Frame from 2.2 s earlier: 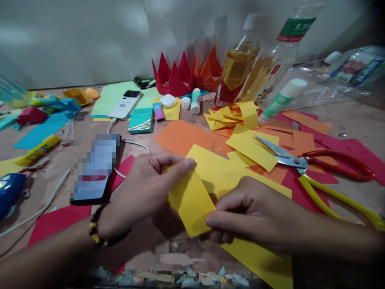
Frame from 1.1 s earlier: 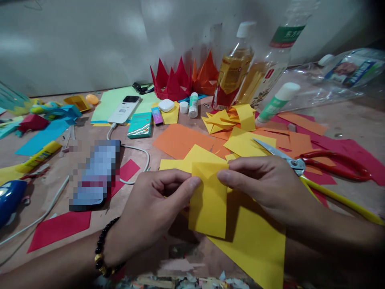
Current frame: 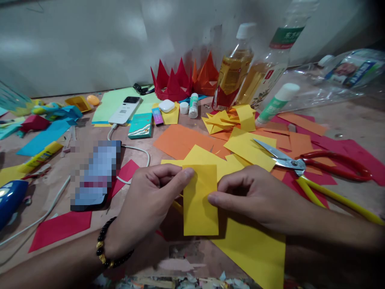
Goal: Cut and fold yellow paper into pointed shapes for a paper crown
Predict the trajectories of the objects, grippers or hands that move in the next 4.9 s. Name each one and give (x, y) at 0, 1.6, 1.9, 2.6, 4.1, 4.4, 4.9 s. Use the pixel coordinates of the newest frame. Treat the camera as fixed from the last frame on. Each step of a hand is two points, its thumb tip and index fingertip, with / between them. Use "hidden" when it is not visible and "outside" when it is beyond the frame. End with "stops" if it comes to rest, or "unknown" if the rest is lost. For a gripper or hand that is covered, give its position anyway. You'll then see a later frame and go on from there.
small folded yellow paper: (200, 200) (192, 205) (220, 159) (198, 180) (198, 178) (208, 190) (215, 195)
left hand: (197, 167)/(191, 186) (195, 168)/(196, 172) (183, 158)/(191, 150) (217, 186)/(207, 167) (209, 182)/(211, 178) (207, 183)/(215, 190) (218, 199)/(213, 213)
right hand: (204, 203)/(224, 214) (230, 213)/(207, 214) (229, 188)/(237, 180) (211, 228)/(222, 206) (223, 180)/(217, 186) (215, 187)/(217, 162) (214, 177)/(221, 186)

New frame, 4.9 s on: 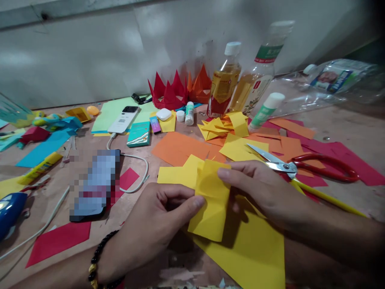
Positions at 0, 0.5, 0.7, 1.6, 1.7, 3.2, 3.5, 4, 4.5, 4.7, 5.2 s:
small folded yellow paper: (211, 201) (214, 220) (217, 221) (218, 219) (219, 219) (205, 195) (205, 194) (199, 184) (207, 198) (218, 229) (210, 228)
left hand: (214, 205)/(209, 219) (213, 206)/(204, 216) (211, 201)/(205, 221) (210, 202)/(210, 221) (210, 200)/(210, 219) (206, 197)/(200, 208) (206, 194)/(198, 202) (197, 179)/(191, 193) (195, 180)/(190, 191) (204, 196)/(205, 186) (204, 196)/(204, 209)
right hand: (209, 183)/(216, 192) (206, 205)/(213, 208) (205, 196)/(220, 211) (207, 194)/(230, 213) (206, 196)/(228, 212) (201, 194)/(240, 211) (200, 206)/(231, 219) (205, 198)/(222, 226) (216, 217)/(228, 217) (211, 197)/(223, 199) (205, 200)/(206, 194)

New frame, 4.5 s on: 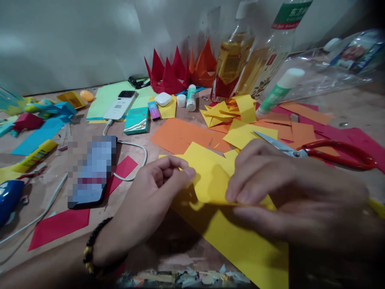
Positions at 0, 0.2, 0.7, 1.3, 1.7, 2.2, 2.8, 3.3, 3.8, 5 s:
small folded yellow paper: (211, 186) (222, 220) (213, 217) (216, 217) (213, 211) (203, 195) (195, 216) (199, 215) (207, 199) (215, 204)
left hand: (197, 167)/(191, 179) (207, 184)/(208, 174) (207, 185)/(206, 197) (205, 180)/(216, 189) (208, 182)/(209, 200) (195, 168)/(193, 188) (198, 167)/(192, 177) (202, 163)/(198, 173) (203, 170)/(203, 186) (220, 196)/(208, 201)
right hand: (220, 207)/(233, 207) (215, 185)/(228, 187) (207, 188)/(209, 182) (209, 183)/(212, 183) (210, 176)/(214, 184) (210, 171)/(242, 196) (205, 222)/(231, 238) (230, 221)/(216, 221) (210, 177)/(218, 184) (227, 172)/(235, 178)

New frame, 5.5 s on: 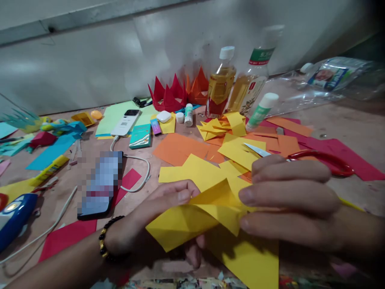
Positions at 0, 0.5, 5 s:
small folded yellow paper: (199, 215) (196, 196) hidden
left hand: (197, 190)/(208, 208) (166, 158)/(172, 155) unknown
right hand: (233, 216)/(236, 220) (216, 215)/(213, 216) unknown

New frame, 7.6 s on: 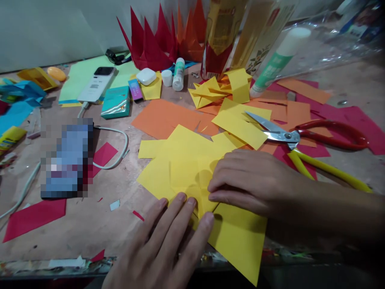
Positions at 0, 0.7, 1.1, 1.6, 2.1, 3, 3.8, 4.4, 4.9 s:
left hand: (199, 270)/(207, 218) (187, 260)/(206, 223) (192, 262)/(202, 221) (187, 250)/(205, 213) (191, 249)/(207, 213) (217, 280)/(207, 214) (218, 284)/(207, 214) (203, 264)/(199, 211) (185, 246)/(199, 207)
right hand: (210, 196)/(212, 192) (214, 190)/(211, 193) (213, 192)/(212, 195) (238, 239)/(213, 217) (260, 248)/(219, 212) (264, 238)/(218, 209) outside/(223, 202) (246, 214)/(226, 212) (236, 216)/(225, 220)

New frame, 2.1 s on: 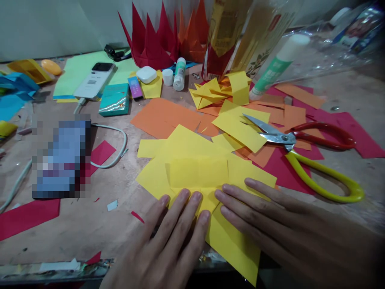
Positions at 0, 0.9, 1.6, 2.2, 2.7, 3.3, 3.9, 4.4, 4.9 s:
left hand: (190, 250)/(206, 213) (216, 280)/(207, 214) (217, 285)/(207, 215) (202, 265)/(198, 212) (184, 247)/(198, 207) (188, 246)/(202, 218) (189, 244)/(212, 213) (186, 250)/(210, 215) (189, 247)/(200, 223)
right hand: (258, 248)/(218, 212) (262, 238)/(218, 209) outside/(223, 203) (245, 215)/(225, 213) (237, 217)/(224, 221) (215, 198)/(213, 189) (213, 193)/(214, 191) (213, 197)/(214, 189) (214, 197)/(215, 190)

